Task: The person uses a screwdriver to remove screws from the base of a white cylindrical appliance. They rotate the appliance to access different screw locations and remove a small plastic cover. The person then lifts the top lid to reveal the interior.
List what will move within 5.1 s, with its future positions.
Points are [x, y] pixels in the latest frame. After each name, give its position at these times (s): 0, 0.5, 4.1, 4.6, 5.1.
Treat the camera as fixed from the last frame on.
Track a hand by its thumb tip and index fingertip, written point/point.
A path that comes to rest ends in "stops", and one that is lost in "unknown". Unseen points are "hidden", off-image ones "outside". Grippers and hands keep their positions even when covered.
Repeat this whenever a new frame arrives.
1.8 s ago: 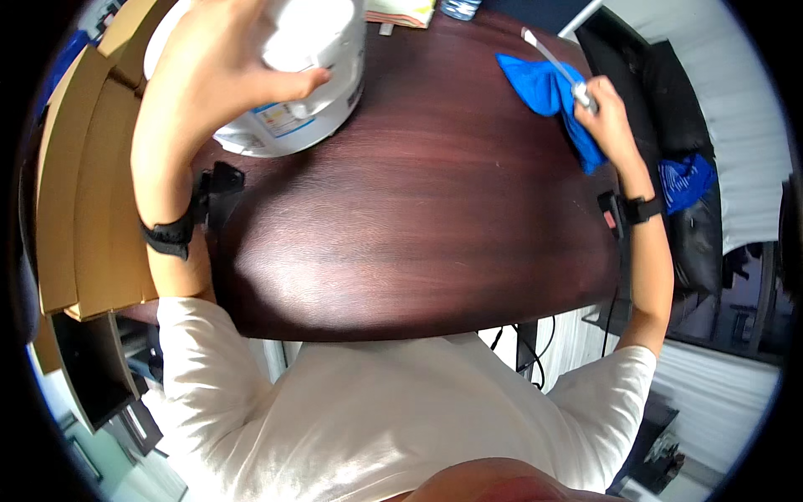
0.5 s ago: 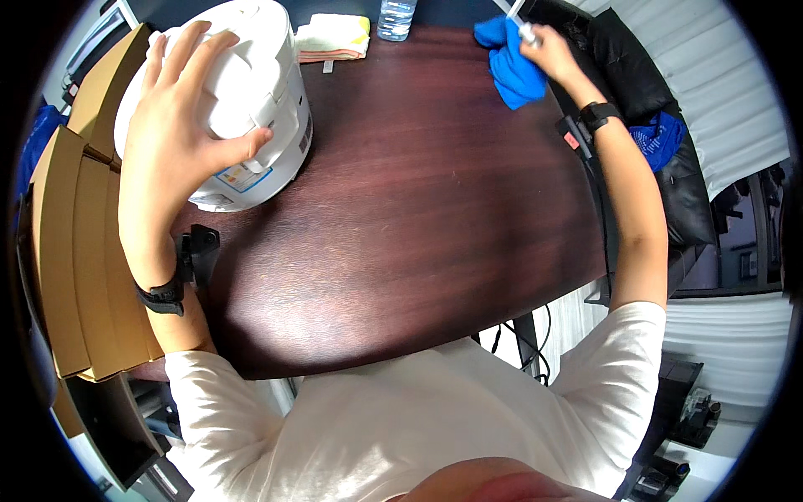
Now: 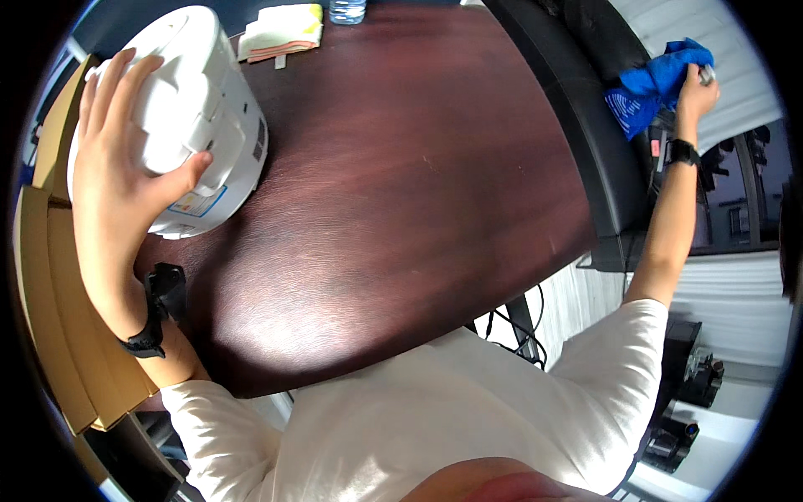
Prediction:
white rice cooker: [182, 123] [194, 120] hidden [206, 115] [200, 133]
screwdriver with grey and white handle: [706, 74] [735, 99] [544, 148] [586, 143] [545, 157]
blue cloth: [665, 73] [689, 130] [417, 44] stops
right hand: [673, 62]/[675, 66] [715, 95]/[715, 94] [540, 171]/[516, 152] [570, 153]/[560, 135] [537, 174]/[521, 153]

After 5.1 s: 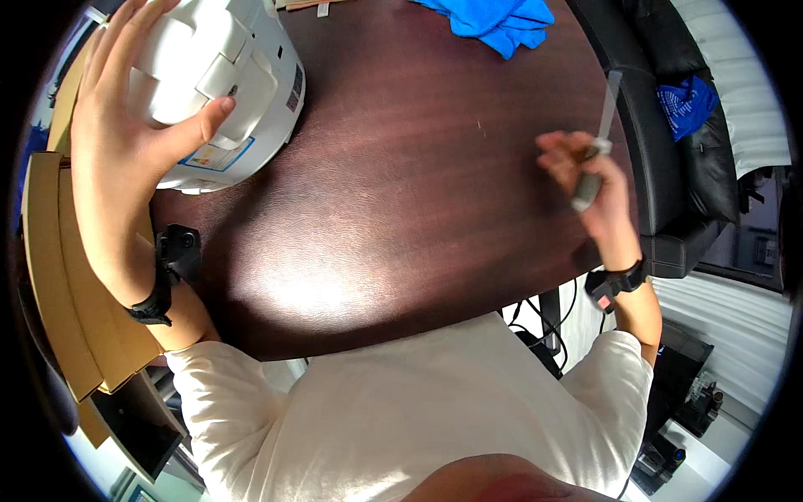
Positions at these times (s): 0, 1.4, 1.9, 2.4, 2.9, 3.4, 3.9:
white rice cooker: [213, 88] [213, 80] [228, 77] [241, 67] [234, 72] [221, 89] [212, 96]
screwdriver with grey and white handle: [602, 144] [453, 131] [421, 110] [413, 95] [401, 145] [409, 124] [416, 106]
left hand: [207, 95]/outside [294, 146]/outside [285, 158]/outside [304, 166]/outside [299, 161]/outside [262, 122]/outside [267, 115]/outside
right hand: [591, 160]/[577, 135] [465, 160]/[464, 134] [422, 121]/[475, 131] [420, 104]/[473, 108] [396, 138]/[451, 195] [398, 130]/[444, 162] [402, 121]/[449, 128]

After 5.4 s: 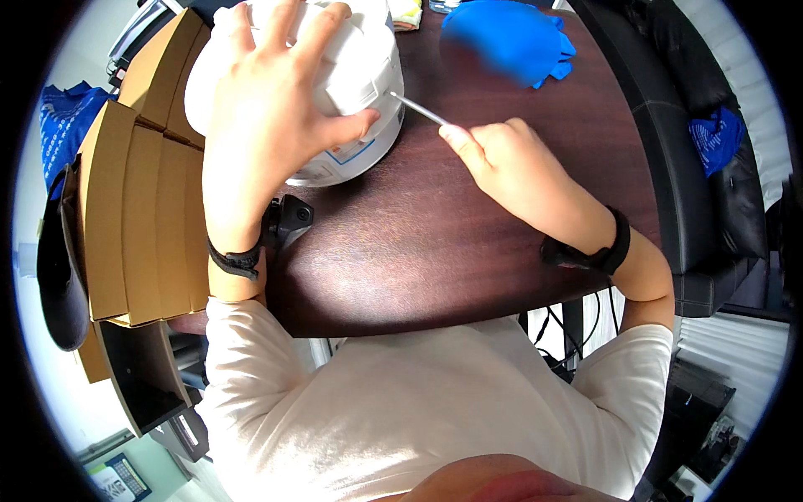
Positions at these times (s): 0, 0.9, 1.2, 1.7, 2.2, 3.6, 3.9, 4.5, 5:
white rice cooker: [307, 78] [311, 77] [313, 78] [317, 74] [316, 78] [379, 87] [405, 96] [419, 97] [384, 102]
screwdriver with grey and white handle: [452, 128] [449, 149] [445, 149] [487, 102] [447, 144] [511, 172] [511, 202] [497, 203] [533, 164]
left hand: [352, 101]/[356, 5] [354, 105]/[352, 6] [354, 102]/[351, 6] [354, 102]/[355, 5] [356, 104]/[353, 7] [422, 140]/[409, 20] [448, 158]/[442, 40] [447, 168]/[465, 45] [382, 122]/[402, 31]
right hand: [444, 135]/[481, 164] [444, 136]/[479, 199] [438, 140]/[473, 203] [469, 113]/[508, 112] [444, 134]/[485, 196] [507, 174]/[544, 228] [504, 202]/[544, 249] [493, 206]/[532, 245] [519, 172]/[560, 176]

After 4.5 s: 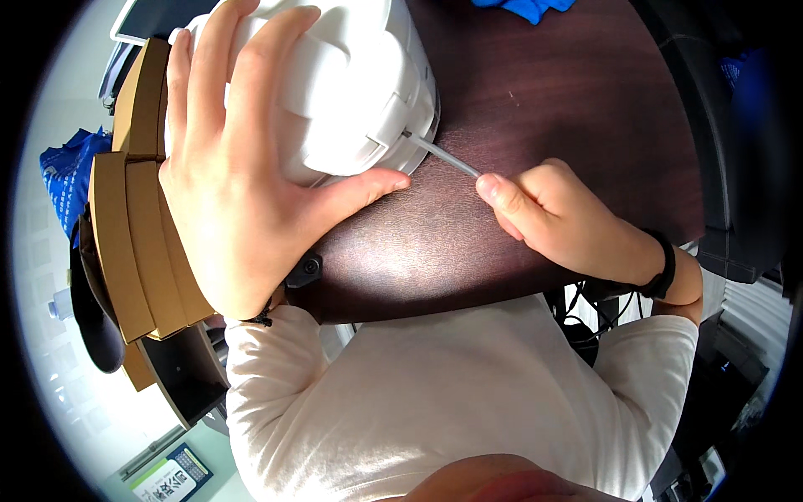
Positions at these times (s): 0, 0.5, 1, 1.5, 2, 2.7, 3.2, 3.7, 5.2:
white rice cooker: [320, 90] [311, 97] [278, 93] [258, 114] [267, 105] [269, 95] [293, 89] [298, 102] [310, 86]
screwdriver with grey and white handle: [484, 179] [523, 126] [531, 125] [497, 95] [483, 117] [501, 102] [494, 167] [493, 162] [450, 140]
left hand: [397, 156]/[343, 8] [328, 112]/[289, 17] [328, 119]/[255, 3] [320, 117]/outside [341, 107]/outside [331, 112]/outside [371, 135]/[319, 10] [390, 143]/outside [175, 90]/[189, 67]
right hand: [475, 187]/[536, 226] [506, 138]/[563, 137] [518, 135]/[566, 176] [486, 106]/[575, 154] [473, 124]/[569, 207] [495, 111]/[568, 165] [488, 162]/[548, 226] [483, 164]/[546, 224] [442, 146]/[514, 181]

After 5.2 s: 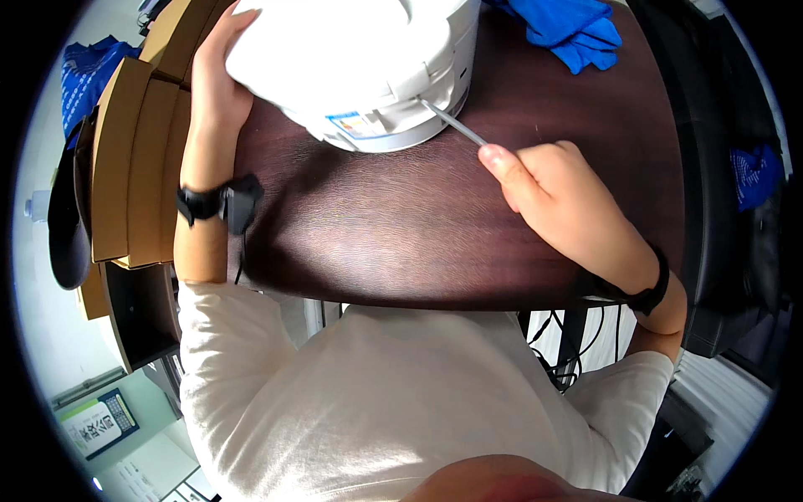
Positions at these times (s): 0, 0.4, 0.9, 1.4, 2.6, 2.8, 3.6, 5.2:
white rice cooker: [361, 60] [370, 47] [373, 52] [383, 50] [384, 42] [380, 41] [378, 38] [384, 42]
screwdriver with grey and white handle: [487, 147] [469, 126] [472, 132] [493, 152] [496, 139] [492, 139] [490, 136] [532, 133]
left hand: [237, 15]/[254, 0] outside [245, 3]/outside [239, 20]/[271, 11] [239, 14]/[272, 6] [242, 7]/outside [247, 7]/outside [245, 18]/[277, 9]
right hand: [481, 149]/[529, 199] [463, 127]/[508, 186] [467, 129]/[506, 205] [481, 156]/[516, 213] [485, 136]/[524, 209] [477, 145]/[520, 198] [476, 136]/[514, 200] [519, 143]/[563, 155]

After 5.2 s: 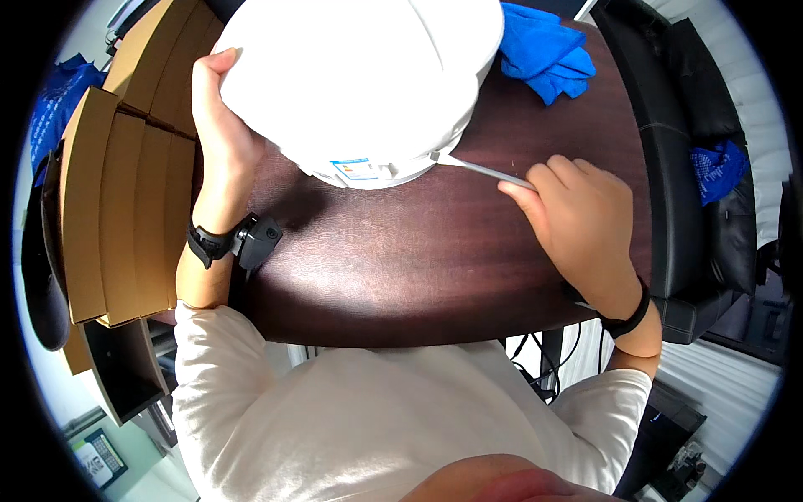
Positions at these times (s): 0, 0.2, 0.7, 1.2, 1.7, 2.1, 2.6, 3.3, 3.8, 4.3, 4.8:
white rice cooker: [364, 83] [363, 91] [362, 101] [379, 96] [374, 89] [396, 93] [400, 102] [393, 116] [401, 117] [418, 118] [414, 120]
screwdriver with grey and white handle: [517, 181] [519, 212] [511, 218] [506, 220] [514, 208] [541, 209] [538, 191] [540, 224] [536, 246] [535, 262] [565, 239]
left hand: [219, 53]/[252, 42] [217, 58]/[248, 46] [211, 71]/[247, 51] [307, 135]/[271, 6] [411, 156]/[468, 42] [429, 129]/outside [436, 128]/outside [464, 159]/[493, 19] [484, 180]/[523, 43] [496, 193]/[557, 81] [478, 190]/[524, 94]
right hand: [504, 191]/[546, 202] [502, 221]/[538, 239] [494, 227]/[528, 251] [492, 227]/[525, 254] [499, 216]/[528, 245] [526, 220]/[551, 244] [531, 199]/[557, 243] [534, 233]/[555, 279] [532, 250]/[546, 309] [528, 266]/[545, 325] [553, 249]/[583, 265]

